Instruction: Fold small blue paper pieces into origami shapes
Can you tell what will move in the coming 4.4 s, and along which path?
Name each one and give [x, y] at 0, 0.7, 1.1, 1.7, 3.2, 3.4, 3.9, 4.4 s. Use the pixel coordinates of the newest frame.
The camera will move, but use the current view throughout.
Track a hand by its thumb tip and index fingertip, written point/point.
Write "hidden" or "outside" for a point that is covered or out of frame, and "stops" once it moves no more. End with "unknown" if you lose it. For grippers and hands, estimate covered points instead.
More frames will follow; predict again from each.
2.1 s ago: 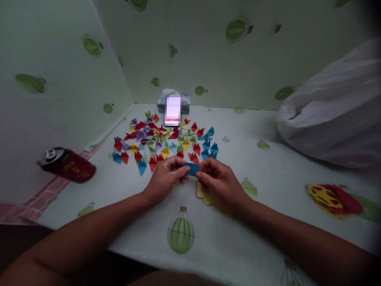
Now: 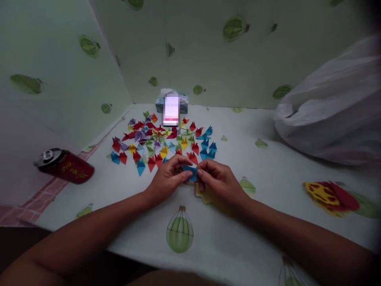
small blue origami paper: [190, 173] [191, 176] [192, 176] [191, 179] [193, 177] [194, 174] [190, 173] [193, 187]
left hand: [193, 173]/[191, 166] [193, 173]/[193, 170] [193, 174]/[194, 170] [193, 172]/[190, 173] [197, 179]/[188, 183] [195, 174]/[187, 179] [192, 174]/[187, 176] [196, 177]/[190, 184]
right hand: [195, 171]/[197, 177] [195, 172]/[197, 178] [195, 172]/[196, 178] [196, 175]/[197, 181] [193, 172]/[199, 182] [195, 168]/[201, 179] [190, 170]/[196, 173] [197, 182]/[203, 190]

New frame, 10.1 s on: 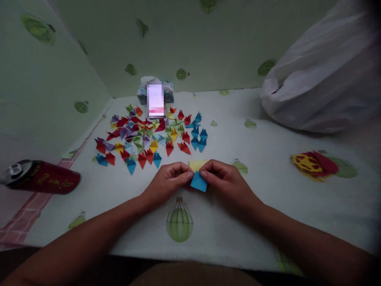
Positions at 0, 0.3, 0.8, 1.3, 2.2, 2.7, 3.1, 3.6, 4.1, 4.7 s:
small blue origami paper: [199, 182] [198, 181] [192, 175] [195, 168] [195, 169] [195, 170] [195, 177] stops
left hand: [196, 175]/[193, 177] [199, 178]/[193, 177] [191, 168]/[187, 173] [196, 175]/[194, 170] [195, 175]/[194, 174] [191, 174]/[194, 171] [192, 181]/[195, 174] [196, 179]/[194, 174] [196, 176]/[191, 174] [195, 174]/[192, 176]
right hand: [200, 172]/[203, 179] [199, 172]/[202, 180] [195, 182]/[195, 176] [199, 172]/[197, 171] [198, 174]/[198, 174] [197, 176]/[197, 175] [198, 175]/[201, 178] [198, 174]/[201, 179] [195, 179]/[199, 177] [198, 174]/[202, 175]

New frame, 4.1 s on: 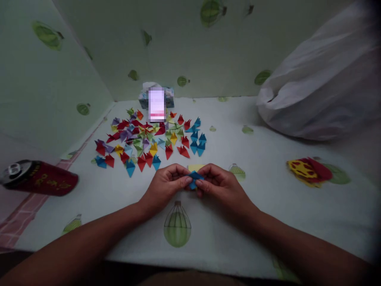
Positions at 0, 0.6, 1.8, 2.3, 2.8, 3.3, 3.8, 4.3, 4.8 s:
small blue origami paper: [194, 179] [194, 179] [198, 182] [198, 179] [195, 178] [196, 176] [195, 179] [195, 182] [199, 189]
left hand: [195, 179]/[190, 177] [194, 177]/[191, 179] [192, 177]/[189, 179] [193, 181]/[195, 181] [194, 180]/[191, 177] [192, 181]/[194, 176] [193, 181]/[189, 180] [195, 181]/[187, 184] [198, 186]/[190, 190]
right hand: [194, 182]/[198, 180] [197, 177]/[201, 179] [203, 177]/[208, 183] [199, 175]/[202, 182] [199, 181]/[201, 178] [200, 178]/[201, 177] [195, 182]/[199, 183] [198, 181]/[207, 190] [198, 181]/[205, 190]

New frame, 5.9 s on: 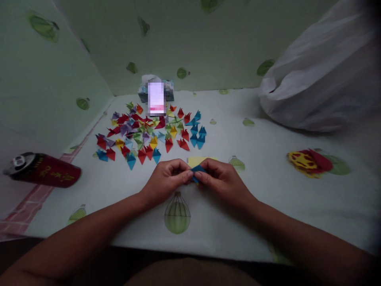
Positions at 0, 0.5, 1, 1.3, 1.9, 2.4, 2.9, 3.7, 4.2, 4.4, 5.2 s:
left hand: [194, 173]/[189, 179] [192, 166]/[190, 167] [192, 170]/[188, 162] [193, 171]/[186, 163] [193, 172]/[188, 159] [192, 171]/[188, 169] [194, 171]/[188, 171] [190, 166]/[185, 167] [192, 167]/[188, 170] [193, 168]/[189, 170] [197, 176]/[193, 177]
right hand: [196, 173]/[201, 182] [198, 166]/[204, 177] [199, 162]/[200, 171] [198, 164]/[197, 164] [200, 165]/[200, 158] [197, 169]/[197, 168] [200, 166]/[198, 169] [196, 174]/[193, 172] [194, 174]/[193, 178] [196, 174]/[196, 179] [197, 173]/[197, 174]

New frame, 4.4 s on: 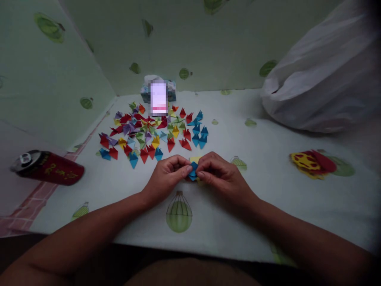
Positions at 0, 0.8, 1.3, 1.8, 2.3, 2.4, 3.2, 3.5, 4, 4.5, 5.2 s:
small blue origami paper: [193, 171] [197, 177] [195, 176] [196, 174] [195, 175] stops
left hand: [195, 167]/[192, 169] [199, 174]/[196, 176] [195, 171]/[197, 172] [196, 167]/[196, 172] [195, 166]/[196, 173] [195, 166]/[196, 173] [199, 172]/[196, 172] [196, 167]/[193, 171] [195, 165]/[195, 172] [197, 171]/[195, 172] [197, 171]/[195, 176]
right hand: [198, 172]/[198, 178] [200, 172]/[199, 173] [203, 171]/[197, 175] [201, 167]/[200, 170] [198, 170]/[201, 175] [198, 171]/[201, 174] [198, 172]/[202, 178] stops

